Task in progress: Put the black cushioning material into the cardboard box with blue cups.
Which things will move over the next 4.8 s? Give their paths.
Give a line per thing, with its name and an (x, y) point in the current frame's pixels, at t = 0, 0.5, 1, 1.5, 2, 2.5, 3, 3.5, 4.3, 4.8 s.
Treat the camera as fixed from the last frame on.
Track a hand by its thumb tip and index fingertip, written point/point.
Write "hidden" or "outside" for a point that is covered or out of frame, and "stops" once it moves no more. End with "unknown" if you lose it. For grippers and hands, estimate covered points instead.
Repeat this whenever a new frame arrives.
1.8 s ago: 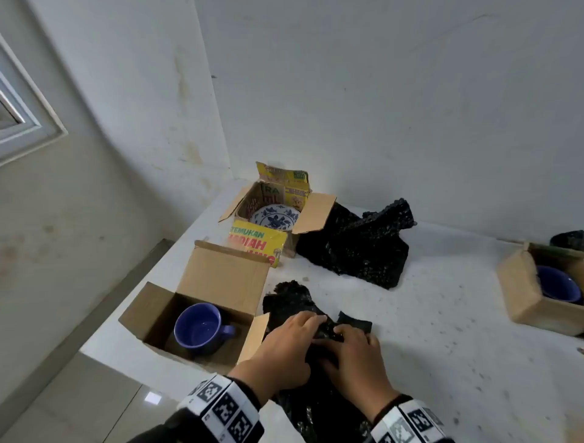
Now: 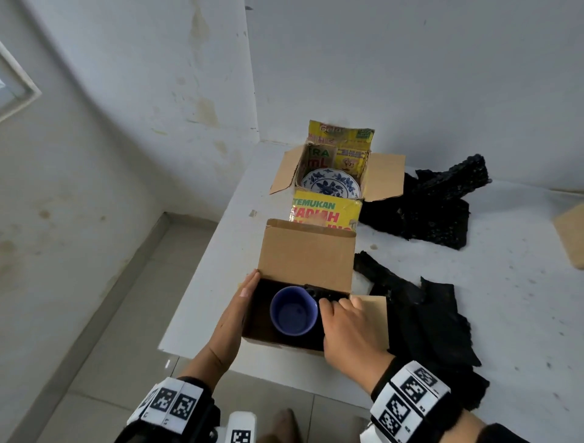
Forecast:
small black cushioning piece: (327, 295) (330, 297) (334, 297) (336, 312) (339, 329) (339, 329) (339, 329) hidden hidden hidden
crumpled black cushioning piece: (443, 324) (443, 324) (443, 324) (443, 324) (457, 333) (475, 297) (409, 281) (331, 319) (325, 328) (326, 326)
left hand: (255, 284)/(259, 269) (256, 291)/(261, 275) (257, 288)/(259, 272) (401, 326)/(397, 288) (433, 362)/(455, 317) (460, 298)/(462, 288) (383, 269)/(395, 254) (256, 281)/(259, 266) (239, 297)/(254, 278) (246, 289)/(255, 277)
right hand: (327, 327)/(321, 299) (304, 324)/(310, 289) (303, 319)/(311, 283) (420, 326)/(424, 296) (454, 347)/(435, 332) (495, 302)/(477, 288) (420, 279)/(401, 263) (340, 326)/(330, 321) (309, 360)/(327, 357) (298, 358)/(316, 345)

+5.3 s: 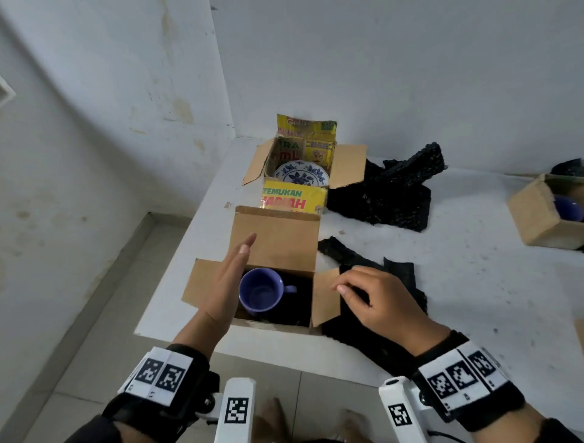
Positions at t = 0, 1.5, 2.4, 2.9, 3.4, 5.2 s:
black bubble wrap piece: (388, 315) (428, 226) (226, 267) (225, 275) (226, 261) (232, 282)
left hand: (252, 242)/(259, 231) (400, 225)/(394, 208) (194, 260)/(213, 255) unknown
right hand: (340, 287)/(334, 291) (421, 232)/(410, 214) (248, 254)/(238, 258) (223, 304)/(243, 311) (228, 300)/(232, 294) (217, 299)/(233, 297)

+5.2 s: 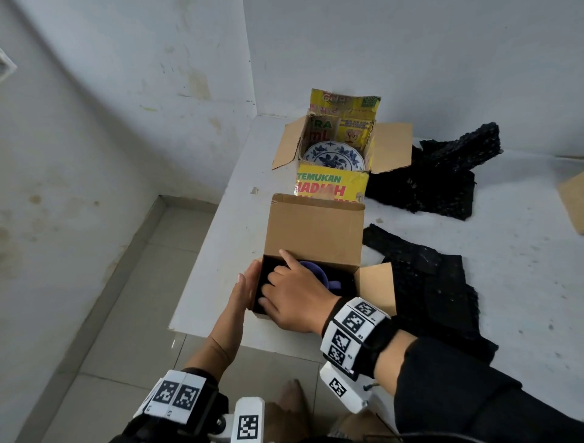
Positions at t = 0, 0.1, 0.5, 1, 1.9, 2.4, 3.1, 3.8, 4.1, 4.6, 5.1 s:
black bubble wrap wad: (438, 306) (438, 306) (438, 306) (451, 304) (518, 224) (354, 294) (310, 306) (318, 312) (319, 309) (351, 311) hidden
right hand: (259, 296)/(271, 292) (272, 293)/(277, 293) (415, 266)/(407, 259) (454, 313)/(439, 287) (509, 226)/(509, 197) (366, 284)/(351, 275) (329, 308)/(319, 304) (324, 311)/(329, 320) (306, 319)/(333, 336) (402, 282)/(390, 280) (442, 272)/(433, 256)

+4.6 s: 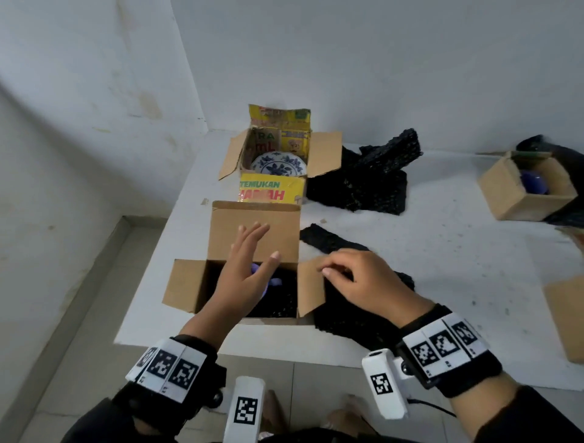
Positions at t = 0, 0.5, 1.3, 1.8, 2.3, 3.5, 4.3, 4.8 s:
narrow black cushioning strip: (332, 241) (348, 253) (340, 258) (364, 209) (283, 223) (217, 280) (214, 272) (216, 282)
left hand: (279, 252)/(273, 223) (366, 250)/(369, 237) (346, 254)/(349, 244) (368, 204)/(370, 195) (287, 221)/(285, 212) (187, 256)/(197, 245) (182, 265)/(202, 255) (181, 267)/(204, 255)
right hand: (325, 271)/(316, 270) (372, 261)/(366, 248) (372, 253)/(366, 263) (398, 204)/(385, 199) (294, 226)/(286, 209) (207, 300)/(221, 291) (199, 295)/(212, 298) (209, 300)/(212, 287)

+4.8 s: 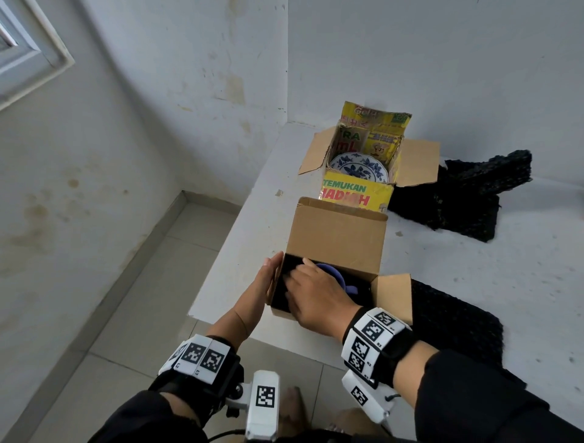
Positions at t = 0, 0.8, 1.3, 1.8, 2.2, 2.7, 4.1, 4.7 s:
ragged black cushioning piece: (469, 355) (469, 355) (469, 355) (457, 355) (507, 315) (515, 263) (315, 308) (322, 310)
left hand: (269, 258)/(288, 250) (279, 256)/(293, 249) (447, 286)/(453, 263) (443, 357)/(440, 316) (480, 309)/(480, 300) (436, 258)/(466, 257) (300, 301)/(294, 257) (284, 270)/(281, 251)
right hand: (285, 295)/(286, 282) (281, 299)/(285, 301) (460, 288)/(450, 284) (462, 356)/(455, 335) (508, 321)/(529, 319) (509, 258)/(530, 250) (357, 319)/(346, 320) (330, 320)/(348, 323)

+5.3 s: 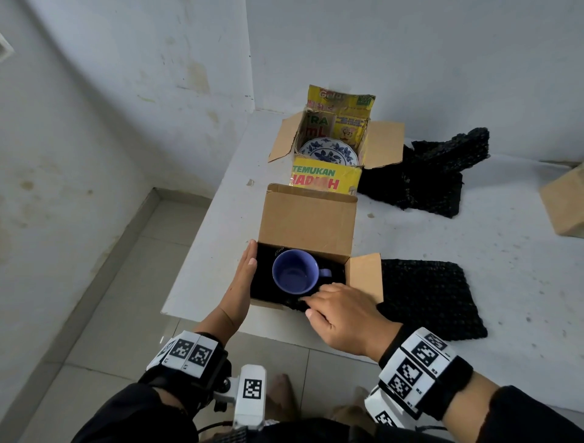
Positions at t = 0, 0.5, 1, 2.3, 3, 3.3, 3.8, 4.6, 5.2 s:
ragged black cushioning piece: (294, 300) (291, 298) (295, 298) (285, 295) (293, 298) (295, 298) (323, 299) stops
rectangular black bubble wrap sheet: (427, 298) (427, 298) (427, 298) (427, 298) (427, 298) (427, 298) (427, 298) (431, 300) (506, 262)
left hand: (255, 257)/(254, 240) (254, 257)/(257, 240) (254, 255)/(257, 240) (256, 257)/(258, 241) (257, 257)/(255, 240) (256, 251)/(279, 248) (305, 228)/(307, 211) (399, 295)/(359, 276) (458, 250)/(450, 230)
right hand: (308, 308)/(305, 310) (300, 308)/(302, 302) (304, 308)/(323, 318) (281, 308)/(281, 302) (309, 294)/(332, 315) (315, 295)/(328, 308) (376, 276)/(365, 278) (449, 305)/(468, 296) (499, 256)/(499, 250)

